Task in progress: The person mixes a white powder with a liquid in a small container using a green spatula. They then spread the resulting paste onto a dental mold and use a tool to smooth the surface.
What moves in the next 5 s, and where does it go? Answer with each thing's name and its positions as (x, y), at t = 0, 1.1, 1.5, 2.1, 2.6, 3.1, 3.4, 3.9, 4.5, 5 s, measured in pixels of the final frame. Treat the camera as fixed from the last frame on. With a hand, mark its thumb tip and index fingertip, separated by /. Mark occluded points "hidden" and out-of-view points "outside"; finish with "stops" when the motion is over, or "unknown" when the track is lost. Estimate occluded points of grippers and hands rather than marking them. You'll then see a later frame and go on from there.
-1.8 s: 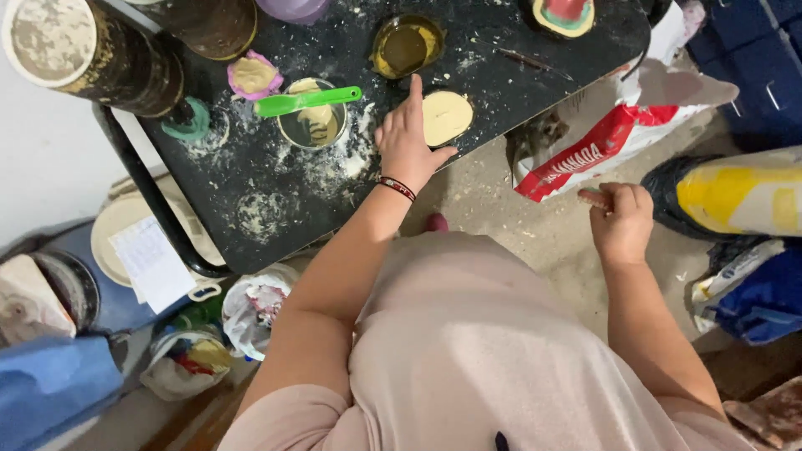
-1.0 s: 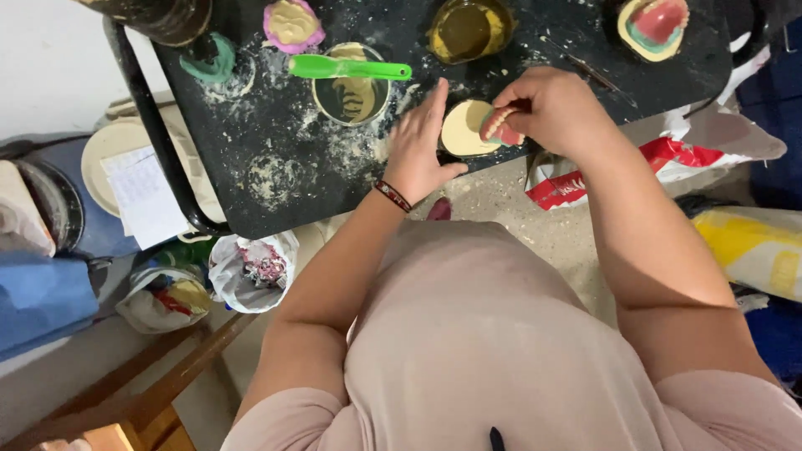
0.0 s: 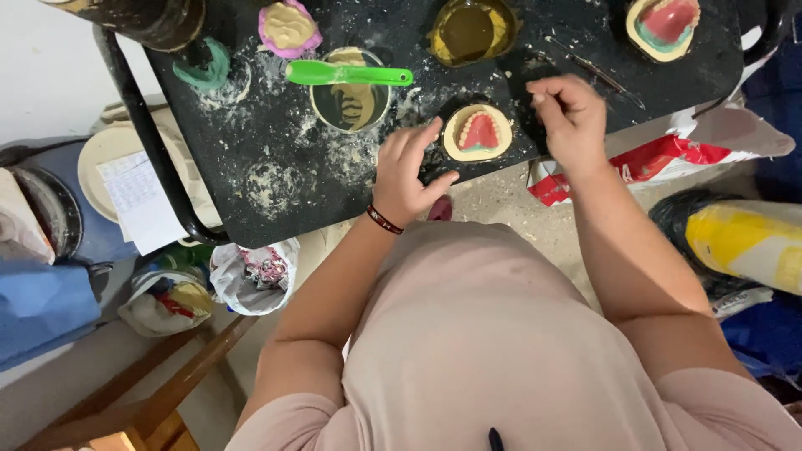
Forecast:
left hand: (458, 171)/(440, 122) (463, 171)/(461, 135) (464, 169)/(461, 132) (463, 171)/(461, 135) (463, 171)/(461, 135) (489, 206)/(420, 119) (490, 191)/(461, 63) (456, 163)/(447, 83) (450, 165)/(446, 126) (451, 165)/(461, 139)
right hand: (539, 89)/(531, 88) (501, 134)/(495, 118) (500, 133)/(494, 117) (501, 137)/(497, 118) (503, 135)/(496, 119) (544, 112)/(530, 79) (540, 140)/(526, 110) (535, 97)/(517, 75) (493, 113)/(495, 100) (486, 128)/(489, 103)

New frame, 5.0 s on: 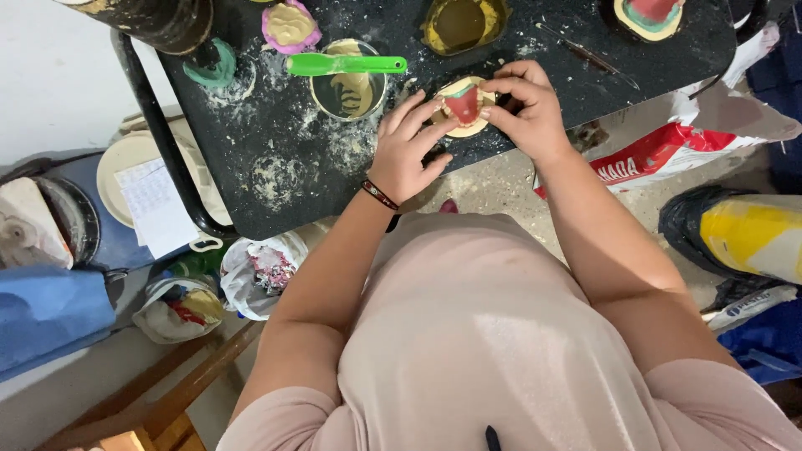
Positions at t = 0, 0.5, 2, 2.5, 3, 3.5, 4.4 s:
thin metal wax knife: (598, 61) (598, 61) (512, 98) (512, 123) (474, 154) (387, 102) (506, 110)
left hand: (449, 149)/(457, 121) (450, 149)/(457, 120) (450, 152)/(461, 126) (452, 154)/(459, 121) (423, 163)/(420, 117) (378, 109)/(359, 16) (450, 147)/(455, 61)
right hand: (481, 109)/(483, 85) (500, 96)/(500, 65) (528, 102)/(515, 94) (523, 131)/(516, 125) (486, 156)/(481, 151) (419, 123)/(405, 108) (515, 122)/(513, 108)

